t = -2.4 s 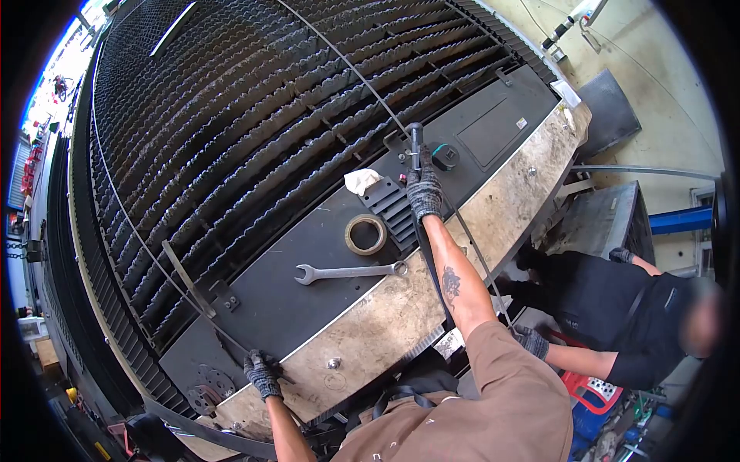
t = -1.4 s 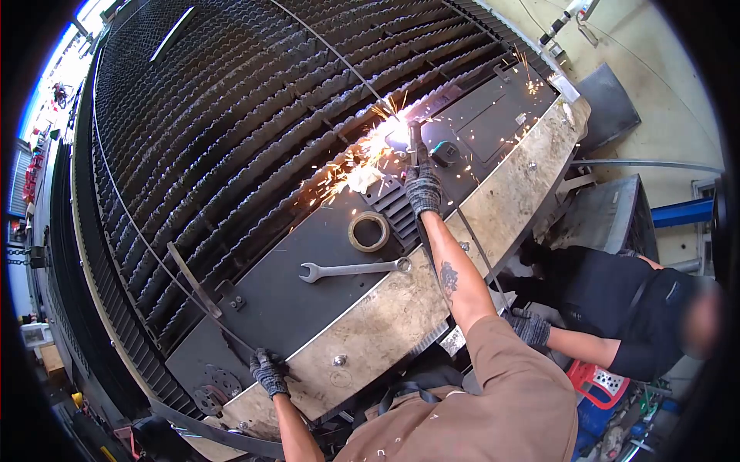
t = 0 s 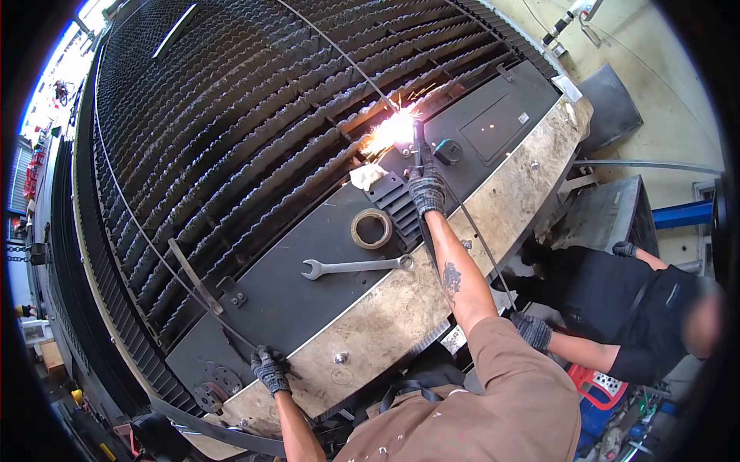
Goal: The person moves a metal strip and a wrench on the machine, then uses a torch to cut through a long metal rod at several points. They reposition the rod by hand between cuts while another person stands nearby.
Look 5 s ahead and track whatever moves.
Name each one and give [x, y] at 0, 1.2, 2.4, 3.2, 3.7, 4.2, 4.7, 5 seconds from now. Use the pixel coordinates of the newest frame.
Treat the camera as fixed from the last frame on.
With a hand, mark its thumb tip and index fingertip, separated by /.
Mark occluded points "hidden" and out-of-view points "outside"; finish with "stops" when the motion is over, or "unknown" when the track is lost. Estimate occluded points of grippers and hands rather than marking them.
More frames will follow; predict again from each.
black cutting torch with hose: [419, 148] [386, 248] [386, 248] [386, 248] [386, 248] [346, 226] [148, 297] [181, 296]
long thin U-shaped metal rod: [345, 58] [302, 19] outside [354, 15] [331, 16] [170, 74] [113, 184] [127, 215]
left hand: [260, 347]/[264, 348] [259, 347]/[262, 348] [209, 414]/[221, 424] [388, 430]/[387, 435] [358, 434]/[350, 440] [259, 376]/[246, 377] [257, 372]/[247, 369] [260, 370]/[246, 367]
right hand: [413, 168]/[425, 146] [406, 208]/[408, 193] [494, 138]/[490, 125] [487, 213]/[492, 218] [410, 275]/[414, 236] [356, 291]/[347, 240] [156, 319]/[142, 309] [188, 316]/[175, 301]

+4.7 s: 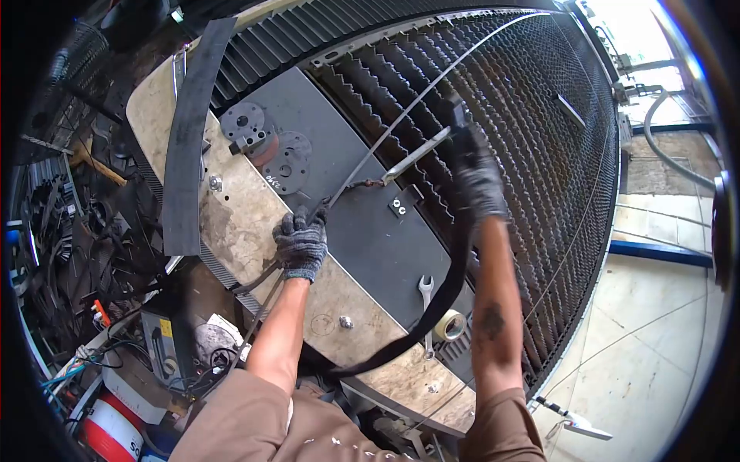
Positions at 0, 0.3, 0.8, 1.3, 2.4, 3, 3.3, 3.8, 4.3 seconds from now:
black cutting torch with hose: [461, 133] [414, 143] [410, 142] [409, 141] [411, 146] [453, 177] [506, 337] [453, 400] [407, 429]
long thin U-shaped metal rod: [587, 191] [566, 191] [566, 186] [566, 189] [567, 188] [543, 280] stops
short thin metal rod offcut: hidden hidden hidden hidden [319, 209] [327, 206] [313, 237] [537, 364] [494, 405]
left hand: [318, 228]/[320, 213] [318, 230]/[321, 211] [319, 229]/[320, 213] [318, 229]/[321, 212] [318, 229]/[320, 214] [319, 223]/[314, 214] [299, 213]/[296, 201] [536, 372]/[537, 365] [492, 400]/[492, 394]
right hand: [458, 152]/[467, 131] [411, 161]/[422, 143] [407, 159]/[418, 139] [403, 162]/[413, 138] [406, 167]/[417, 144] [444, 215]/[463, 188] [491, 366]/[520, 357] [446, 420]/[462, 412] [402, 442]/[416, 441]

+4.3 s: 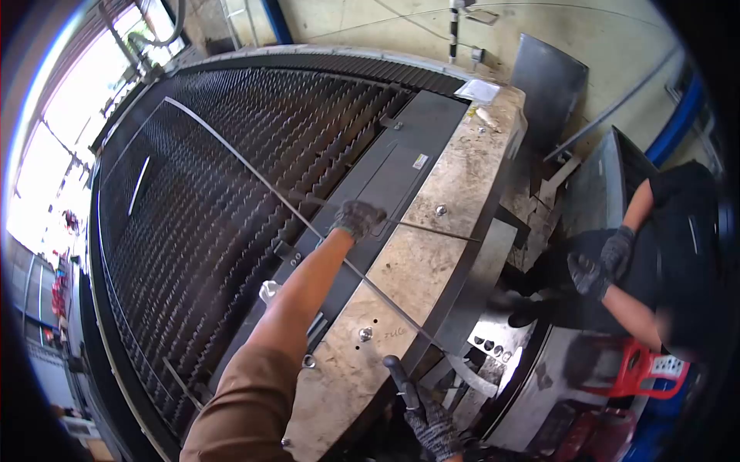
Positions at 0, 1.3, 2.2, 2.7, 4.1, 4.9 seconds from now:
black cutting torch with hose: [405, 387] [309, 213] [307, 211] [308, 210] [302, 220] [300, 215]
short thin metal rod offcut: [382, 219] [239, 199] [239, 199] hidden hidden hidden
left hand: [381, 219]/[375, 219] [348, 337]/[354, 329] [348, 333]/[351, 330] stops
right hand: [406, 412]/[413, 385] [293, 219]/[291, 197] [298, 232]/[296, 211] [299, 232]/[297, 212] [291, 239]/[291, 224] [289, 234]/[284, 213]

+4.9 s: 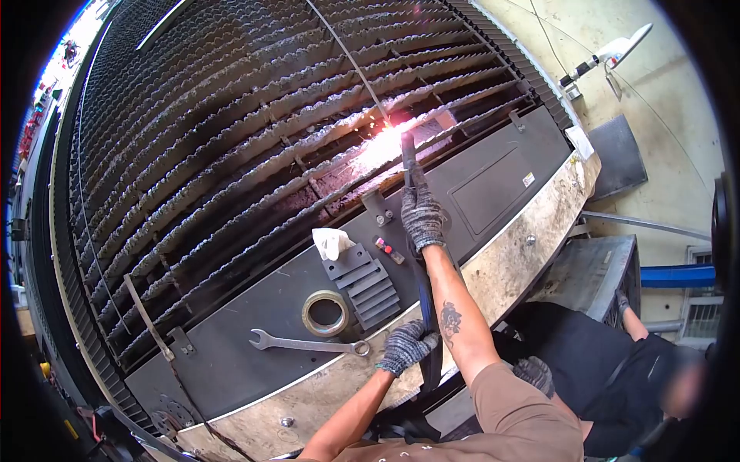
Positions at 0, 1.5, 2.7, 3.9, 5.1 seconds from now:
black cutting torch with hose: [410, 164] [365, 206] [359, 259] stops
long thin U-shaped metal rod: [347, 55] [347, 55] [330, 45] [220, 1] outside
left hand: [438, 339]/[429, 327] [434, 358]/[429, 347] [101, 283]/[100, 289] unknown
right hand: [408, 191]/[416, 162] [373, 246]/[375, 206] [372, 85]/[382, 84] [314, 84]/[326, 99] [390, 161]/[394, 172]

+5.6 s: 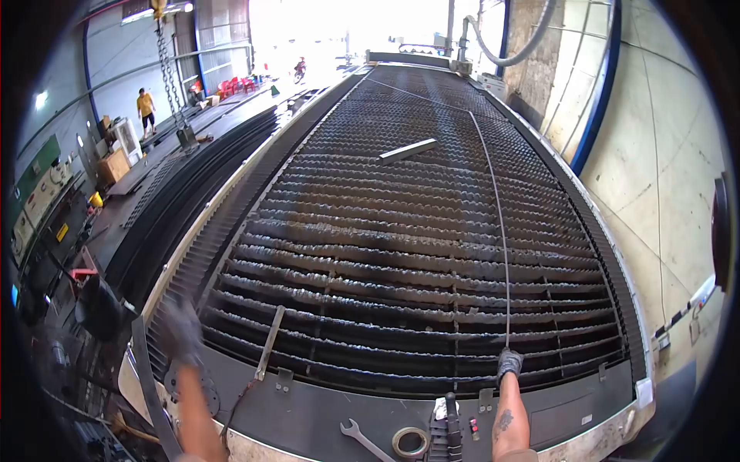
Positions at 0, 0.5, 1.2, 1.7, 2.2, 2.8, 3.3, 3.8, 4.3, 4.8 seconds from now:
black cutting torch with hose: [452, 423] [452, 423] [452, 423] [452, 423] [452, 423] [452, 423] [452, 423] [470, 417] [237, 309] [246, 333]
long thin U-shaped metal rod: [497, 202] [526, 239] [520, 247] [519, 278] [514, 324] [526, 346] [521, 314] [424, 282] [310, 279] [272, 300]
left hand: [187, 296]/[177, 305] outside [204, 447]/[207, 450] outside outside outside outside [237, 427]/[223, 414] [234, 423]/[225, 410] [231, 422]/[224, 410]
right hand: [507, 346]/[505, 357] [539, 436]/[534, 443] outside outside outside outside outside [443, 438]/[462, 421] [230, 353]/[223, 316] [242, 360]/[235, 331]

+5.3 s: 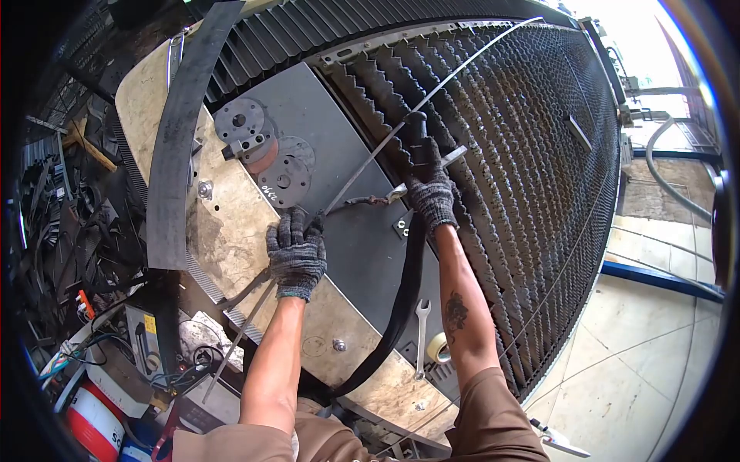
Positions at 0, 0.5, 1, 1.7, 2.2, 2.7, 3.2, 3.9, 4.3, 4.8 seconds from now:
black cutting torch with hose: [420, 141] [420, 142] [420, 144] [426, 149] [418, 145] [418, 143] [418, 146] [420, 150] [480, 211] [529, 398]
long thin U-shaped metal rod: [584, 225] [586, 228] [584, 232] [582, 228] [582, 225] [582, 225] [580, 227] [581, 228] [573, 266] [573, 266]
short thin metal rod offcut: hidden hidden hidden hidden hidden hidden hidden [309, 234] [303, 222] [363, 265]
left hand: [317, 239]/[316, 218] [318, 240]/[317, 216] [319, 240]/[318, 217] [319, 241]/[317, 218] [319, 241]/[317, 218] [318, 243]/[317, 218] [319, 242]/[318, 216] [318, 241]/[314, 218] [296, 221]/[287, 221] [370, 266]/[363, 259]
right hand: [408, 178]/[432, 144] [408, 179]/[426, 140] [411, 184]/[430, 147] [410, 179]/[439, 147] [406, 181]/[429, 150] [405, 181]/[429, 146] [406, 180]/[429, 145] [406, 183]/[433, 152] [459, 261]/[498, 228] [518, 400]/[532, 404]

